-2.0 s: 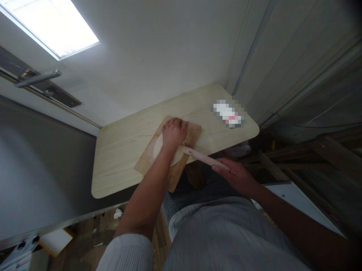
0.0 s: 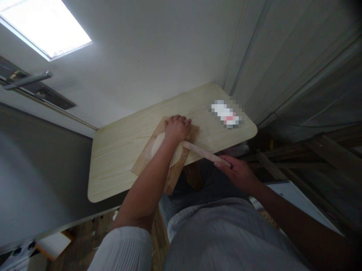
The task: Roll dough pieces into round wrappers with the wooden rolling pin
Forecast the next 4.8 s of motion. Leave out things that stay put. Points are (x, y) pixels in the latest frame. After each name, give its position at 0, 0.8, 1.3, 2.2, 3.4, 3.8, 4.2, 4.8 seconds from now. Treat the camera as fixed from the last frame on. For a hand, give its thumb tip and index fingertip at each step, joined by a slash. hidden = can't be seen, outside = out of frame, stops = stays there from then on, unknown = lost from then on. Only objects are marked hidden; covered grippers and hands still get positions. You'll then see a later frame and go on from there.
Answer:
wooden rolling pin: (203, 153) (204, 150) (202, 154) (192, 169) (191, 164) (193, 165) (198, 159) (197, 158)
flat round dough wrapper: (164, 149) (165, 147) (165, 150) (168, 148) (168, 148) (168, 148) (168, 149) (172, 150)
left hand: (190, 120)/(188, 121) (195, 116)/(191, 115) (189, 124)/(187, 122) (168, 161)/(168, 152) (172, 154)/(173, 153) (169, 155)/(170, 154) (163, 156)/(159, 147) (166, 156)/(163, 144)
right hand: (216, 163)/(214, 162) (219, 161)/(217, 161) (216, 165)/(214, 164) (209, 180)/(208, 174) (207, 173)/(205, 168) (209, 173)/(208, 169) (215, 168)/(213, 164) (211, 166)/(210, 164)

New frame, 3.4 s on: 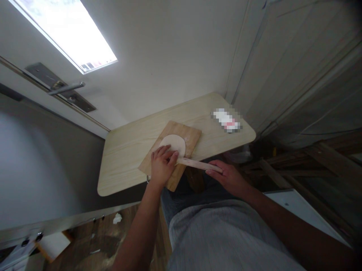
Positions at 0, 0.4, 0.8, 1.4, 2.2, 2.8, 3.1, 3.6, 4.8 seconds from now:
wooden rolling pin: (193, 163) (195, 164) (200, 159) (199, 158) (200, 157) (195, 159) (196, 157) (194, 159) (192, 162)
left hand: (177, 153)/(177, 153) (173, 154)/(175, 154) (168, 154)/(165, 147) (171, 155)/(168, 145) (168, 154)/(163, 145) (177, 132)/(175, 129) (181, 130)/(180, 129) (182, 134)/(181, 132) (179, 141)/(180, 135)
right hand: (208, 171)/(207, 168) (210, 171)/(209, 169) (215, 167)/(214, 164) (212, 166)/(211, 164) (213, 165)/(212, 163) (204, 165)/(204, 164) (206, 161)/(208, 165) (208, 161)/(208, 168) (207, 168)/(206, 169)

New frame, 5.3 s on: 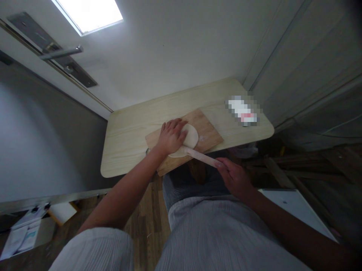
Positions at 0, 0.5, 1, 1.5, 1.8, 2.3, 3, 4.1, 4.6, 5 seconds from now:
wooden rolling pin: (199, 156) (197, 159) (194, 163) (192, 166) (190, 168) (187, 173) (198, 157) (201, 164) (204, 162) (208, 160)
left hand: (185, 132)/(187, 123) (183, 136)/(185, 126) (179, 141)/(181, 131) (174, 146)/(176, 133) (172, 149)/(172, 136) (164, 158)/(163, 144) (168, 158)/(163, 148) (186, 134)/(190, 127) (192, 130)/(195, 123) (198, 124)/(199, 120)
right hand: (217, 164)/(213, 163) (216, 168)/(210, 167) (213, 173)/(207, 170) (210, 179)/(204, 175) (208, 182)/(202, 179) (203, 186)/(198, 185) (214, 168)/(209, 166) (217, 177)/(213, 177) (218, 176)/(218, 175) (221, 171)/(221, 175)

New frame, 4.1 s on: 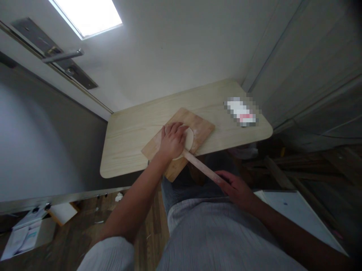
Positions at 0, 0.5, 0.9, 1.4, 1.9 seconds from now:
wooden rolling pin: (199, 165) (202, 162) (206, 160) (207, 159) (208, 156)
left hand: (184, 135)/(188, 128) (190, 131)/(193, 124) (196, 125)/(198, 120) (192, 123)/(193, 121) (193, 127)/(193, 120)
right hand: (215, 178)/(211, 177) (216, 176)/(216, 176) (219, 171)/(219, 175) (220, 171)/(220, 171) (221, 169)/(220, 169)

